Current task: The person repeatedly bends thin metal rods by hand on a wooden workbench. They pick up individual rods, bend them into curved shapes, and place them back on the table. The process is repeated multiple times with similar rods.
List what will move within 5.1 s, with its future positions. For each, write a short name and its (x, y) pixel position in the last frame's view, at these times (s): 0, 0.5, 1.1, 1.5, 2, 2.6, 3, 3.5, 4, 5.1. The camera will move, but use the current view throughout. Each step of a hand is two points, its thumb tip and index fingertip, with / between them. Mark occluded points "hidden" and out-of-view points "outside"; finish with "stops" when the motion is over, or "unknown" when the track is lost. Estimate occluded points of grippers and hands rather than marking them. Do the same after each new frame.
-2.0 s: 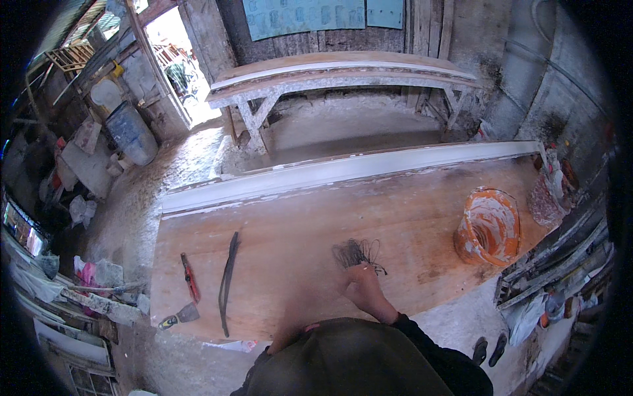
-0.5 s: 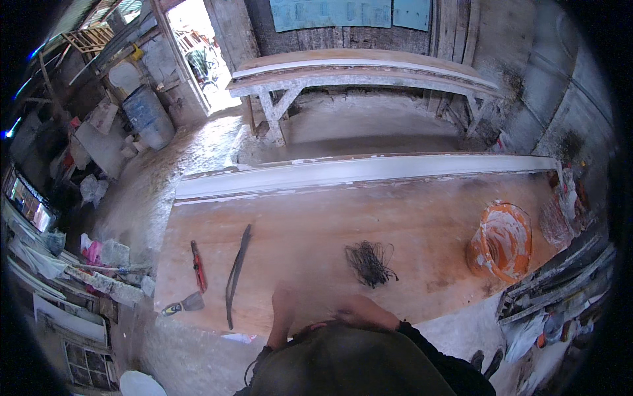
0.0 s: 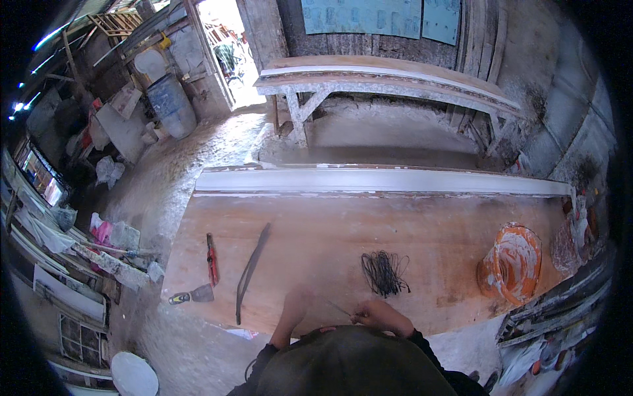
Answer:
bundle of thin dark rods: (247, 271) (248, 271) (248, 278) (340, 281) (341, 288) (340, 289) (341, 291) (340, 287) (334, 286) (325, 299)
left hand: (315, 294)/(312, 294) (253, 279)/(249, 270) (263, 277)/(258, 269) (337, 294)/(337, 288) (334, 293)/(336, 294) (332, 296)/(329, 294) (329, 295)/(327, 294) (329, 295)/(329, 295) (332, 298)/(336, 298) (329, 307)/(331, 308)
right hand: (355, 318)/(357, 317) (393, 287)/(397, 285) (376, 295)/(379, 287) (339, 288)/(341, 285) (341, 292)/(348, 293) (346, 289)/(350, 287) (348, 289)/(352, 290) (338, 298)/(342, 295) (340, 301)/(340, 295) (339, 309)/(339, 304)

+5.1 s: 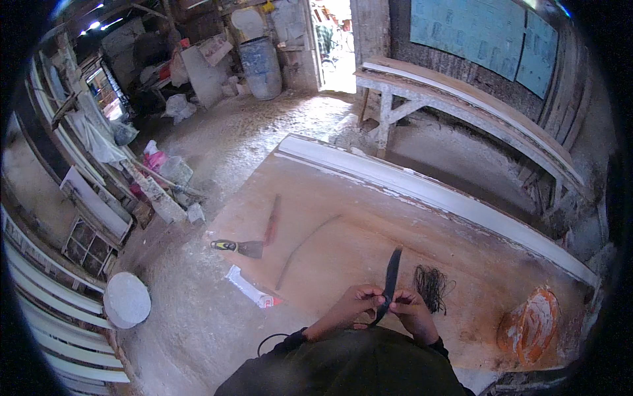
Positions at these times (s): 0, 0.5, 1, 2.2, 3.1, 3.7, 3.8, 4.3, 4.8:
bundle of thin dark rods: (389, 291) (383, 292) (390, 300) (398, 296) (391, 283) (394, 278) (394, 278) (395, 279) (382, 276)
left hand: (383, 301)/(382, 303) (380, 299)/(378, 296) (388, 303)/(384, 302) (385, 303)/(384, 304) (378, 286)/(375, 285) (381, 288)/(381, 288) (382, 288)/(381, 287) (382, 290)/(381, 289) (371, 283)/(369, 283)
right hand: (390, 306)/(391, 302) (381, 308)/(387, 298) (390, 302)/(393, 299) (389, 307)/(392, 301) (395, 289)/(399, 284) (386, 299)/(394, 282) (386, 300)/(392, 286) (387, 301)/(395, 299) (389, 298)/(392, 293)

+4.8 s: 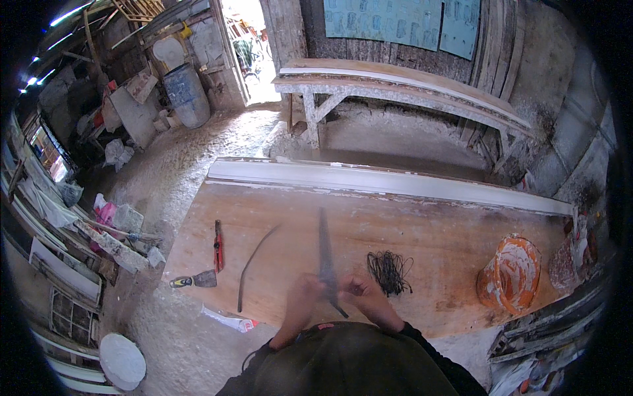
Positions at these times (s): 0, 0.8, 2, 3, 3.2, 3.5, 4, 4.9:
bundle of thin dark rods: (327, 274) (333, 278) (332, 286) (320, 279) (328, 279) (330, 282) (331, 291) (321, 281)
left hand: (320, 284)/(319, 284) (332, 292)/(326, 295) (332, 298)/(332, 291) (318, 292)/(317, 290) (324, 296)/(323, 293) (324, 298)/(324, 295) (322, 304)/(322, 296) (315, 293)/(311, 290)
right hand: (339, 294)/(341, 289) (342, 294)/(340, 292) (341, 294)/(345, 289) (331, 295)/(328, 290) (333, 296)/(330, 294) (332, 296)/(335, 296) (338, 289)/(343, 287) (339, 289)/(336, 284)

